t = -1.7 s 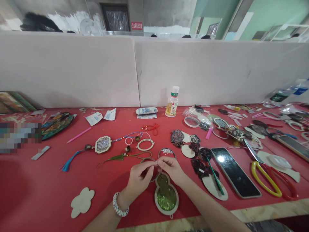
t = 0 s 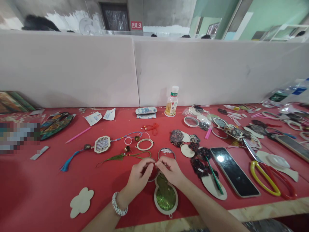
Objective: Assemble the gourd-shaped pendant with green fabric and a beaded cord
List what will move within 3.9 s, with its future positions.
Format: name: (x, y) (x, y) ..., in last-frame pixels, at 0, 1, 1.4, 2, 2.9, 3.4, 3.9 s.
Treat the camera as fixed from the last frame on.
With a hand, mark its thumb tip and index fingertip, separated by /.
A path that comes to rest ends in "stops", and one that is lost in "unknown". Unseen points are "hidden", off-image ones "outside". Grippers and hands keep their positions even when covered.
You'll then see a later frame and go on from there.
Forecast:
right hand: (157, 162)/(159, 170) (158, 163)/(157, 167) (157, 165)/(156, 168) (158, 165)/(157, 167) (158, 163)/(155, 164) stops

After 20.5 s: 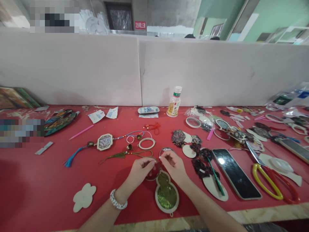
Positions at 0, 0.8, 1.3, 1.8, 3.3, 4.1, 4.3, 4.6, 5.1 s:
right hand: (162, 158)/(162, 159) (161, 162)/(157, 161) (161, 162)/(160, 165) (161, 162)/(159, 162) (159, 163)/(156, 163) (167, 164)/(167, 170) (172, 163)/(172, 166) (178, 167)/(173, 160) (173, 150)/(172, 150)

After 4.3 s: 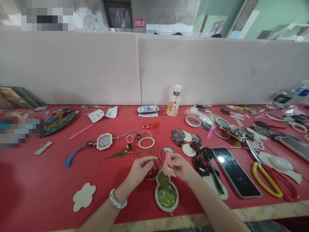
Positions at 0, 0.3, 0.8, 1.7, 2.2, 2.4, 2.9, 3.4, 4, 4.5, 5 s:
left hand: (154, 161)/(157, 159) (155, 161)/(157, 160) (155, 162)/(158, 161) (154, 162)/(158, 161) (153, 162)/(158, 162) (154, 162)/(159, 163) (155, 164)/(158, 160) (157, 164)/(160, 165) (156, 163)/(159, 161) (155, 162)/(159, 163) (154, 165)/(159, 164)
right hand: (171, 163)/(172, 166) (178, 166)/(173, 159) (172, 149)/(171, 149) (166, 153)/(164, 154) (160, 160)/(158, 161) (159, 160)/(157, 161) (160, 160)/(157, 160) (162, 162)/(159, 163) (162, 162)/(160, 163) (161, 162)/(160, 164) (160, 161)/(159, 159)

